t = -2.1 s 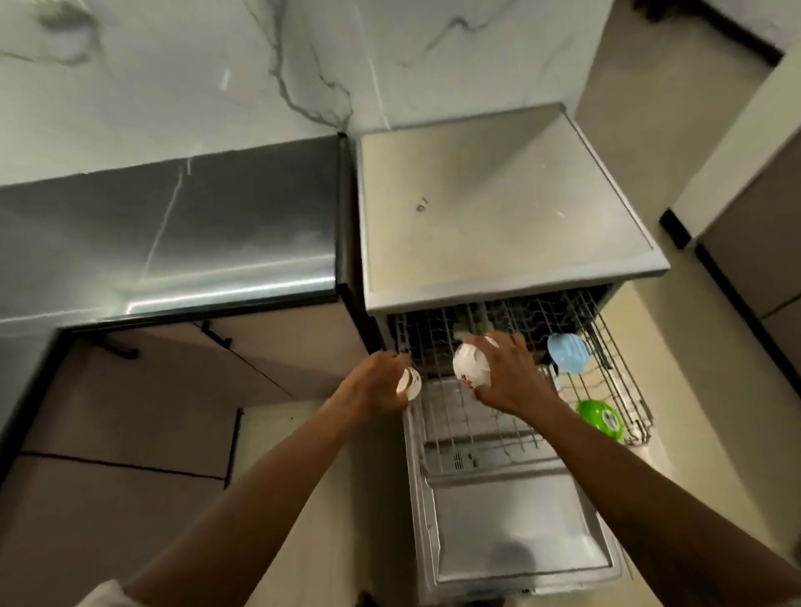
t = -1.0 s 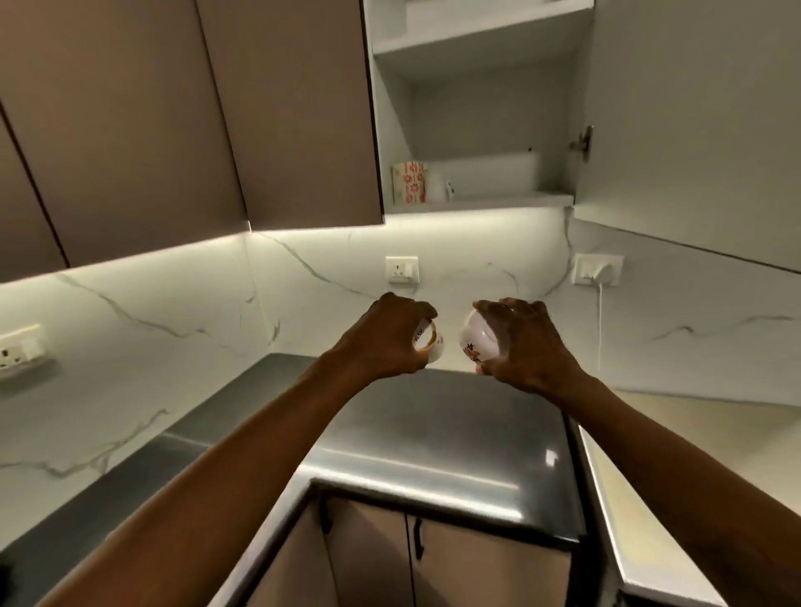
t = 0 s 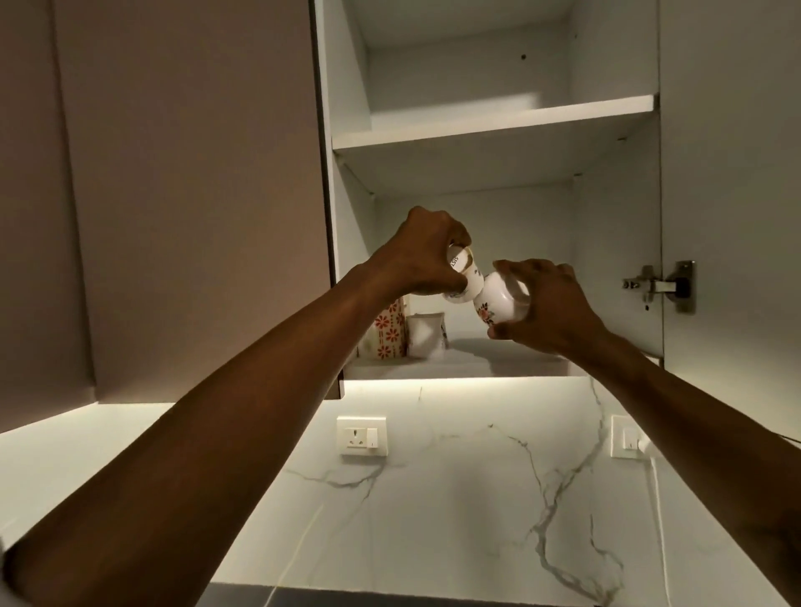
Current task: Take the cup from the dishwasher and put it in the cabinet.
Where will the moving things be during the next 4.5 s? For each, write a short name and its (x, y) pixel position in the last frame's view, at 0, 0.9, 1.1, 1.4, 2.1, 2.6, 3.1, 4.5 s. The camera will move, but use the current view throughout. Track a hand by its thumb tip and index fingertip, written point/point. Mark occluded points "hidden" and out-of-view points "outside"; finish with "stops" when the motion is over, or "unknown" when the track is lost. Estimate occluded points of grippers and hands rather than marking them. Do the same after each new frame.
small white patterned cup: (462, 275) (439, 321) (444, 328) stops
round white floral cup: (502, 299) (482, 325) stops
left hand: (462, 281)/(461, 240) (446, 314)/(436, 303) (445, 324)/(441, 311) (447, 325)/(442, 317) (462, 293)/(457, 284) (475, 307)/(469, 289) (474, 348)/(466, 321) unknown
right hand: (488, 334)/(501, 263) (476, 333)/(481, 299) (471, 339)/(475, 309) (472, 336)/(478, 310) (465, 331)/(477, 296) (465, 320)/(471, 293) (458, 370)/(468, 335) unknown

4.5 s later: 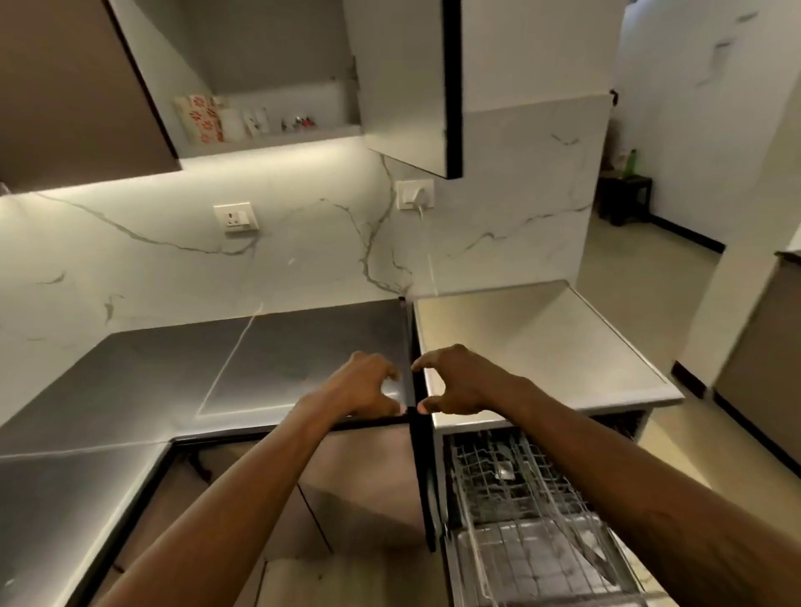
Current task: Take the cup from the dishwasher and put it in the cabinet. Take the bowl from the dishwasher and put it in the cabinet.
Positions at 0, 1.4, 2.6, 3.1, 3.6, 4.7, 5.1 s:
light blue bowl: hidden (632, 477) (593, 456) (536, 442) (387, 480) (162, 310) (138, 202)
green bowl: hidden (661, 551) (618, 510) (578, 472) (456, 481) (227, 289) (211, 191)
left hand: (402, 408)/(395, 376) (637, 504)/(617, 472) (608, 478)/(579, 443) (553, 469)/(516, 414) (407, 526)/(366, 454) (180, 342)/(136, 270) (154, 230)/(115, 166)
right hand: (420, 408)/(414, 361) (662, 547)/(650, 531) (630, 539)/(611, 492) (598, 508)/(569, 442) (476, 519)/(444, 433) (240, 328)/(219, 253) (210, 227)/(215, 153)

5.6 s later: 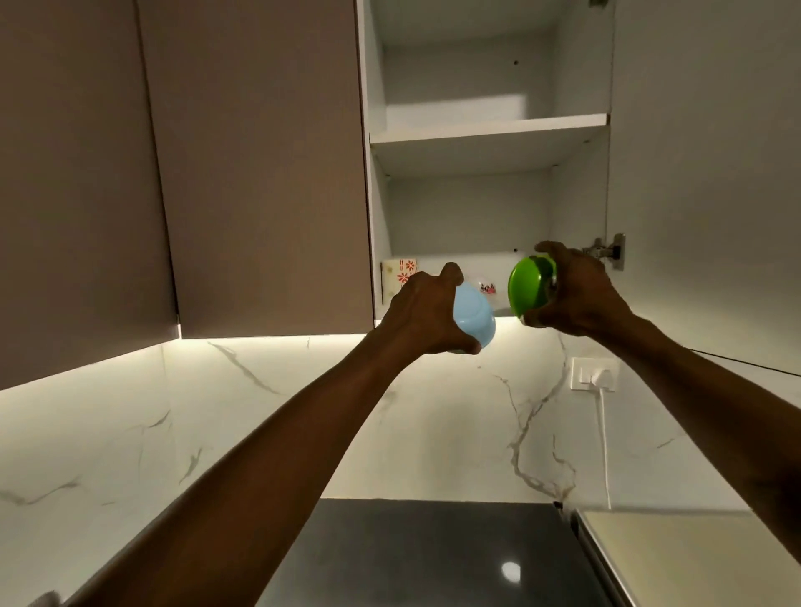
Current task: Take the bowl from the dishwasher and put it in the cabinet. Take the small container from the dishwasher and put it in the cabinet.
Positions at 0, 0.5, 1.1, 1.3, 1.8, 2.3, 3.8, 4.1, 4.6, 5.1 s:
light blue bowl: (471, 315) (493, 265) (499, 288) (507, 288) (523, 288) (544, 285) (549, 288) (549, 288) (549, 288) hidden
green bowl: (531, 287) (526, 272) (519, 280) (516, 280) (516, 278) hidden (521, 286) (521, 286) (521, 286) hidden
left hand: (482, 348)/(457, 281) (507, 276)/(479, 246) (517, 291)/(492, 272) (521, 290)/(492, 274) (521, 286)/(507, 277) (552, 287)/(531, 280) (506, 379)/(487, 349) (525, 505)/(498, 451) outside outside
right hand: (521, 326)/(540, 253) (508, 284)/(524, 259) (504, 273)/(508, 263) (503, 277)/(509, 267) (517, 281)/(521, 274) (532, 270)/(533, 267) (500, 354)/(506, 337) (534, 510)/(537, 461) outside outside

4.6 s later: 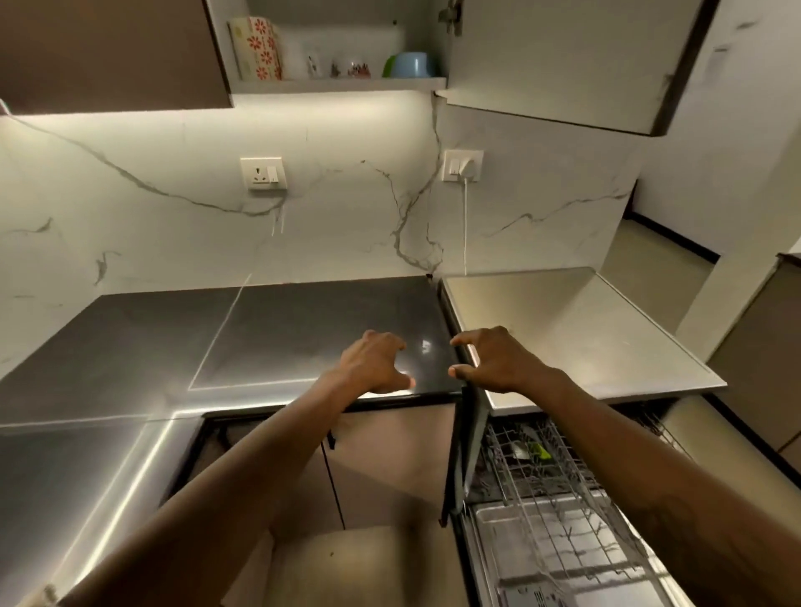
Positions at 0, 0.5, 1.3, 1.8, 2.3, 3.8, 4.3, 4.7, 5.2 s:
upper wire dishwasher rack: (582, 501) (582, 501) (582, 501) (576, 503) (569, 478) (559, 414) (570, 436) stops
lower wire dishwasher rack: hidden hidden hidden (576, 459) (576, 459) (576, 459) (547, 457) (554, 472) (569, 515)
left hand: (416, 383)/(402, 346) (618, 504)/(587, 486) (682, 542)/(650, 517) (665, 575)/(655, 572) (634, 537)/(627, 536) (558, 442)/(556, 444) (551, 480)/(546, 463) (574, 514)/(571, 511) (610, 587)/(606, 592)
right hand: (451, 373)/(455, 344) (636, 478)/(621, 453) (732, 536)/(718, 523) (688, 575)/(675, 566) (652, 538)/(646, 536) (598, 434)/(598, 432) (563, 476)/(555, 460) (584, 511)/(578, 514) (627, 596)/(620, 598)

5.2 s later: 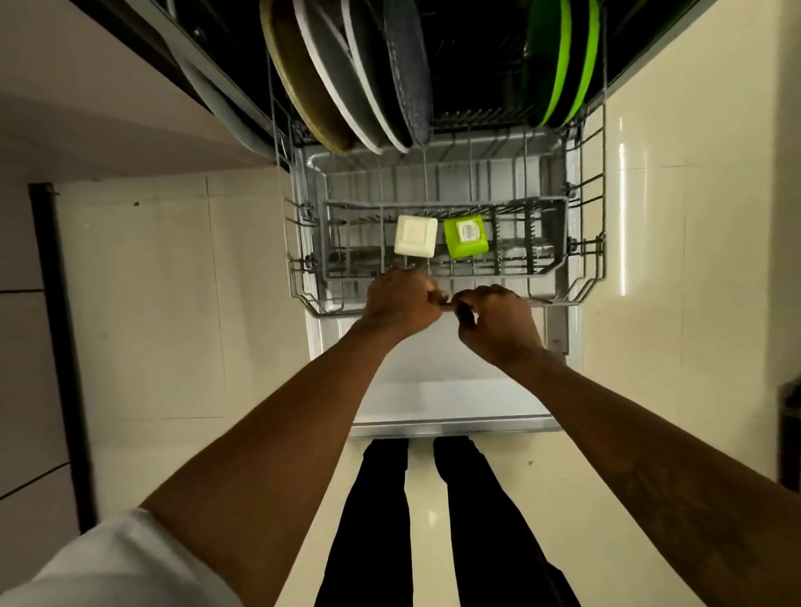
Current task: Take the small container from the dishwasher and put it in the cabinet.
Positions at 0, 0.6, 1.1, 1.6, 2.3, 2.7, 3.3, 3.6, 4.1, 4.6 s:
small square white container: (416, 235) (416, 235) (425, 334) (419, 343) (405, 365) hidden hidden hidden hidden hidden
small square green container: (466, 235) (466, 235) (471, 334) (467, 325) (471, 363) hidden hidden hidden hidden hidden
lower wire dishwasher rack: (441, 169) (444, 242) (448, 270) (448, 270) (448, 270) (448, 270) (448, 270) (448, 270) hidden hidden
left hand: (443, 296)/(438, 298) (449, 389)/(430, 392) (434, 368)/(433, 344) (425, 356)/(433, 310) (413, 396)/(385, 344) unknown
right hand: (465, 310)/(456, 309) (462, 387)/(451, 388) (466, 355)/(472, 355) (453, 339)/(487, 326) (459, 402)/(490, 348) unknown

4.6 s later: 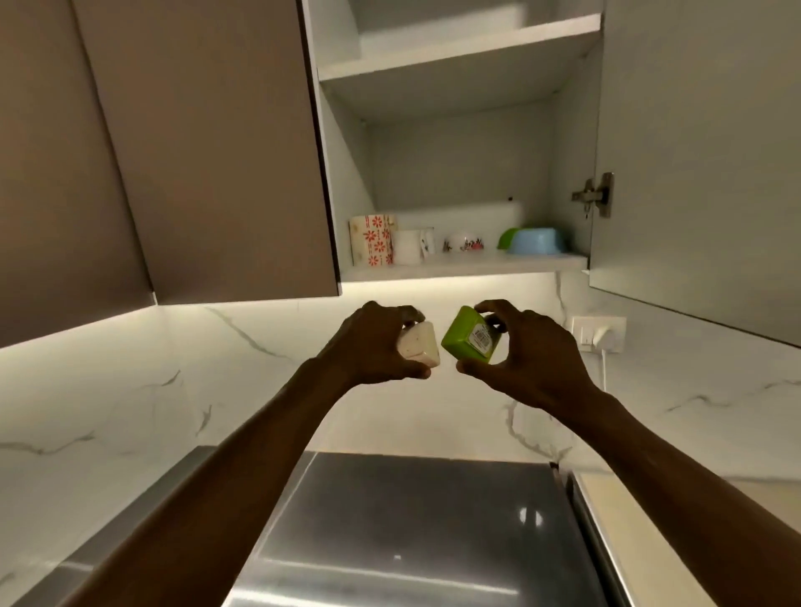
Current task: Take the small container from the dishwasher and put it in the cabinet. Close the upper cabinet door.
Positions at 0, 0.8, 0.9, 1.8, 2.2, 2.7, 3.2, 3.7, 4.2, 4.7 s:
small square white container: (419, 344) (446, 251) stops
small square green container: (471, 335) (493, 237) (489, 242) (476, 251) (476, 250) (484, 249) stops
brown cabinet door with white inner face: (701, 156) (701, 156) (701, 156) (701, 156) (701, 156) (701, 156) (701, 156) (701, 156) (701, 156) outside
left hand: (433, 375)/(422, 318) (455, 257)/(454, 235) (456, 252)/(451, 237) (457, 258)/(447, 248) (457, 258)/(446, 248) (446, 258)/(452, 221) (425, 284)/(426, 241) (440, 290)/(436, 227) (693, 331)/(745, 164) unknown
right hand: (457, 367)/(477, 309) (494, 250)/(488, 221) (492, 251)/(486, 218) (477, 253)/(470, 237) (469, 250)/(474, 242) (477, 249)/(477, 223) (450, 282)/(446, 250) (450, 294)/(447, 251) (706, 321)/(707, 231) unknown

